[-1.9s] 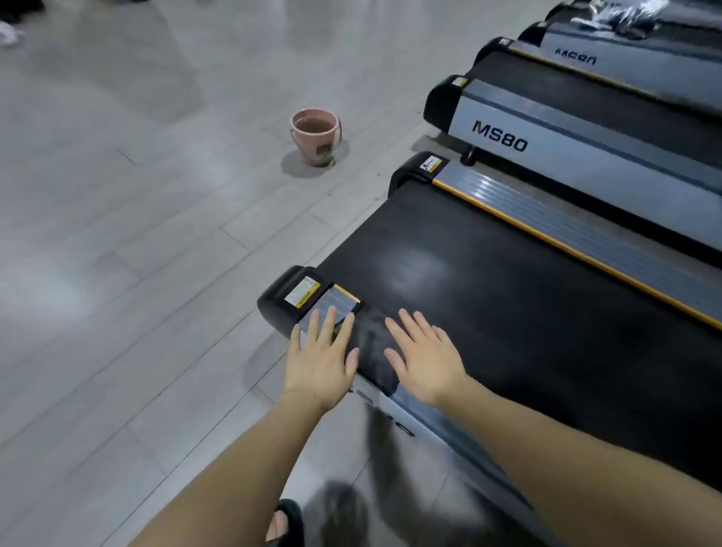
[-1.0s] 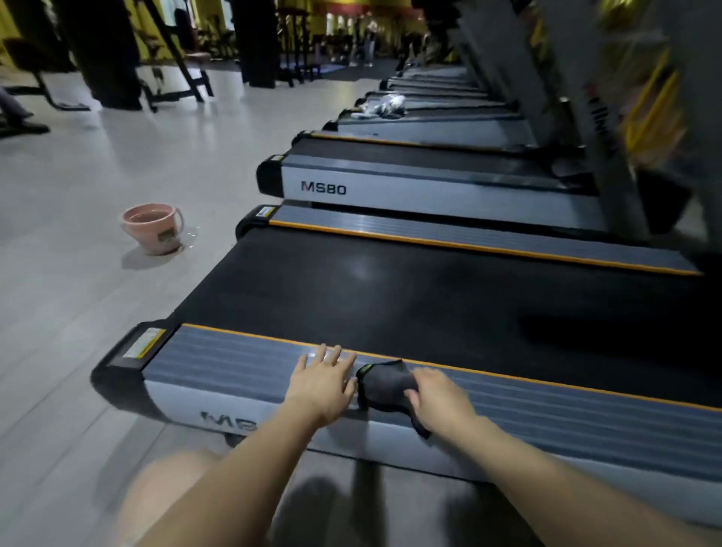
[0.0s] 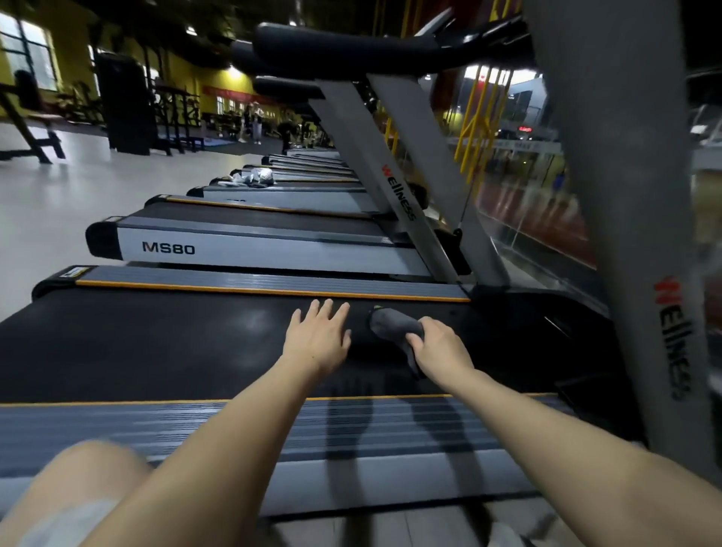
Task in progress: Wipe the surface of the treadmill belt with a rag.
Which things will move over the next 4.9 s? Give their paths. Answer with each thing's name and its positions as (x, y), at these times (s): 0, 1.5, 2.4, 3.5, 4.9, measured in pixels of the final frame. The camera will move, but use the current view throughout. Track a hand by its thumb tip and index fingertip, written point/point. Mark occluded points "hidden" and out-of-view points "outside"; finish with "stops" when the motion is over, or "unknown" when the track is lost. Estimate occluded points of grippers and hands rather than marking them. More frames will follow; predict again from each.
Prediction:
dark grey rag with green patch: (395, 328) (429, 312) (425, 305) (460, 301) (425, 301)
left hand: (348, 327)/(344, 299) (397, 315)/(399, 305) (404, 315)/(403, 310) stops
right hand: (409, 331)/(417, 333) (433, 310)/(444, 304) (423, 309)/(423, 306) (461, 311)/(458, 303) (425, 308)/(422, 307)

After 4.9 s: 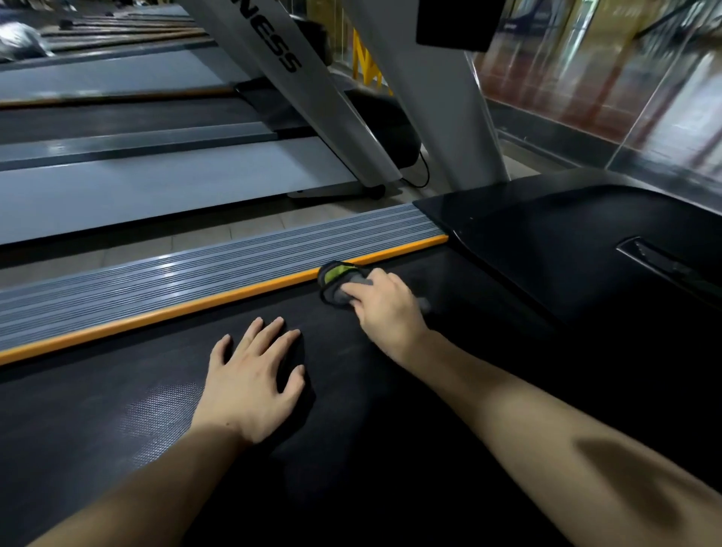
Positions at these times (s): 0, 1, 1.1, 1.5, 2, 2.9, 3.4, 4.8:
dark grey rag with green patch: (351, 286) (342, 286) (333, 291) (392, 272) (407, 273) (461, 267) (431, 279) (388, 341)
left hand: (299, 365)/(296, 328) (297, 367)/(292, 332) (296, 368)/(292, 332) (297, 367)/(290, 334) (297, 366)/(290, 334) (308, 369)/(293, 336) (307, 369)/(291, 336) (373, 433)/(334, 360)
right hand: (354, 305)/(346, 299) (352, 301)/(342, 295) (341, 312)/(334, 303) (396, 291)/(389, 286) (404, 294)/(403, 282) (460, 278)/(456, 271) (440, 292)/(429, 281) (391, 370)/(390, 362)

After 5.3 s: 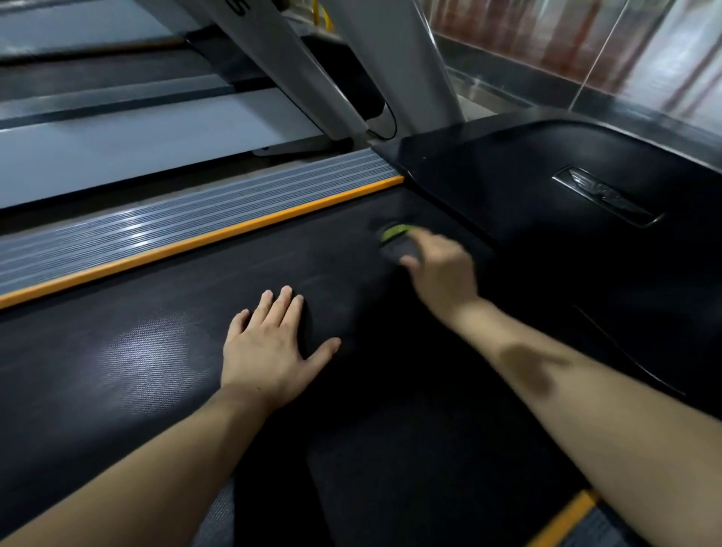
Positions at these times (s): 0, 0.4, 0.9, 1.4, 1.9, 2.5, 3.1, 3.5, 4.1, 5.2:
dark grey rag with green patch: (400, 245) (450, 227) (448, 238) (446, 245) (450, 249) (465, 247) (472, 251) (470, 257) (492, 257) (490, 276)
left hand: (335, 335)/(299, 292) (335, 336)/(305, 302) (331, 337)/(304, 308) (329, 337)/(304, 307) (330, 338)/(305, 309) (332, 336)/(308, 307) (331, 335)/(311, 312) (332, 348)/(319, 316) (358, 369)/(345, 333) (359, 387)/(352, 358)
right hand: (406, 260)/(415, 235) (461, 240)/(461, 229) (462, 252)/(458, 240) (459, 255)/(453, 246) (459, 260)/(453, 255) (471, 260)/(472, 250) (478, 266)/(474, 261) (480, 269)/(470, 263) (500, 273)/(497, 265) (503, 293)/(494, 283)

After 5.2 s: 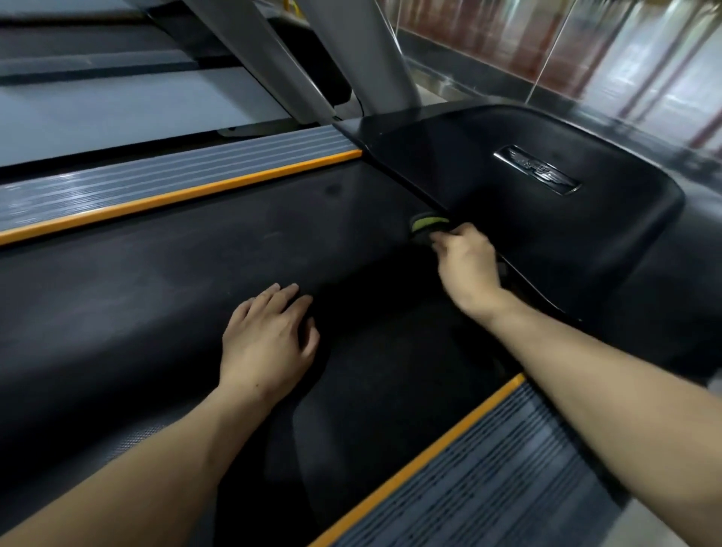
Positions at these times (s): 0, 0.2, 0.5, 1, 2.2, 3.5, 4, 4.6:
dark grey rag with green patch: (430, 230) (338, 289) (451, 233) (454, 240) (441, 262) (425, 285) (419, 318) (451, 295)
left hand: (309, 323)/(304, 302) (311, 323)/(304, 301) (322, 335)/(316, 311) (328, 348)/(320, 313) (326, 348)/(317, 313) (323, 359)/(316, 316) (327, 369)/(316, 321) (326, 366)/(316, 319)
right hand: (440, 245)/(434, 237) (354, 310)/(343, 299) (461, 246)/(457, 237) (465, 257)/(462, 248) (435, 290)/(443, 266) (456, 306)/(437, 285) (444, 332)/(428, 312) (488, 319)/(475, 298)

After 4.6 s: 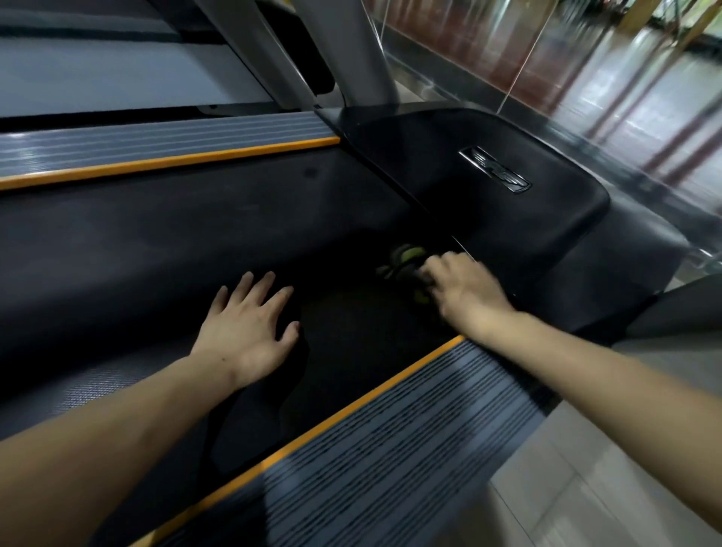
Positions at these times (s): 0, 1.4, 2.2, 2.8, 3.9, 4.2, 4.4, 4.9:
dark grey rag with green patch: (411, 268) (322, 315) (243, 301) (224, 191) (147, 179) (66, 195) (75, 195) (16, 205)
left hand: (297, 318)/(290, 280) (259, 394)/(254, 335) (165, 363)/(160, 311) (106, 262)/(104, 229) outside outside outside outside
right hand: (440, 289)/(430, 272) (336, 345)/(332, 312) (252, 327)/(254, 300) (232, 207)/(237, 189) (174, 202)/(155, 192) (66, 211)/(70, 186) (83, 203)/(91, 191) (31, 229)/(20, 222)

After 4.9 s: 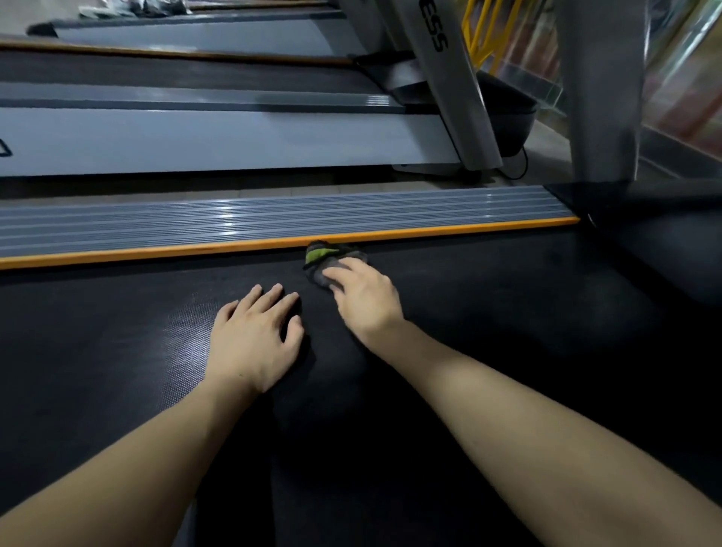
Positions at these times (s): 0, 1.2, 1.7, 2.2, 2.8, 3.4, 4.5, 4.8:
dark grey rag with green patch: (328, 265) (350, 258) (339, 269) (391, 261) (401, 259) (426, 262) (456, 268) (363, 281)
right hand: (334, 288)/(326, 279) (371, 276)/(358, 268) (351, 286)/(341, 282) (400, 281)/(395, 268) (398, 283)/(403, 254) (437, 281)/(429, 269) (463, 285)/(454, 272) (366, 308)/(366, 294)

